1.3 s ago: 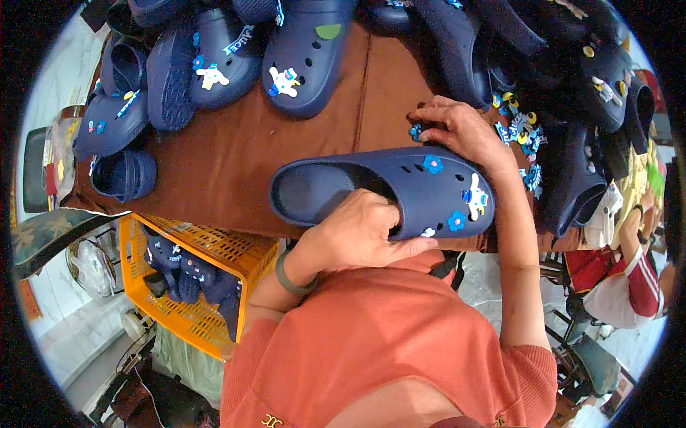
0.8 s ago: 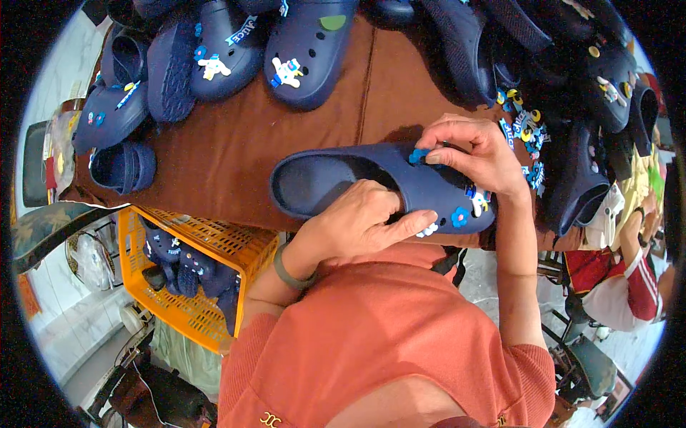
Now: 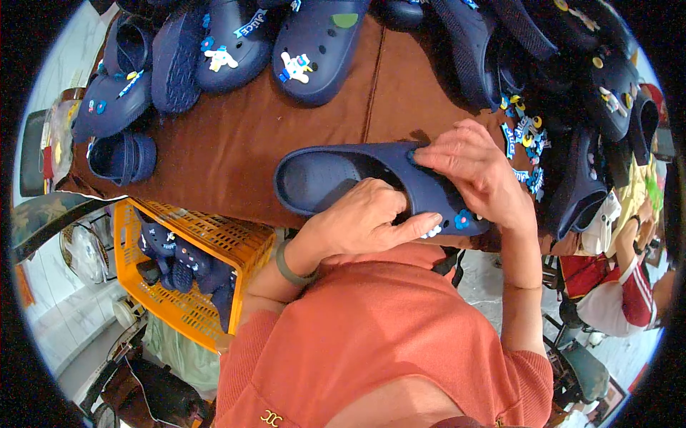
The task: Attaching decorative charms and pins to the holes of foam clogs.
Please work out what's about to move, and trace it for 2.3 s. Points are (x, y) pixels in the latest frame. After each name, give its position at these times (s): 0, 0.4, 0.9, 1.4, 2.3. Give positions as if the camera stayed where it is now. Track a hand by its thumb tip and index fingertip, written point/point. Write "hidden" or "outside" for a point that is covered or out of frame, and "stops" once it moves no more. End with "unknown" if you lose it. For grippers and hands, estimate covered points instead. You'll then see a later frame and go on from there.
navy foam clog with flower and white character charms: (384, 186) (390, 185) (394, 188) (402, 191) (404, 192)
left hand: (434, 224)/(392, 225) (425, 220)/(401, 219) (418, 214)/(395, 213) (370, 178)/(400, 145) (390, 163)/(409, 151)
right hand: (442, 175)/(419, 156) (436, 183)/(427, 165) (436, 162)/(418, 149) (435, 153)/(424, 143) (428, 171)/(429, 163)

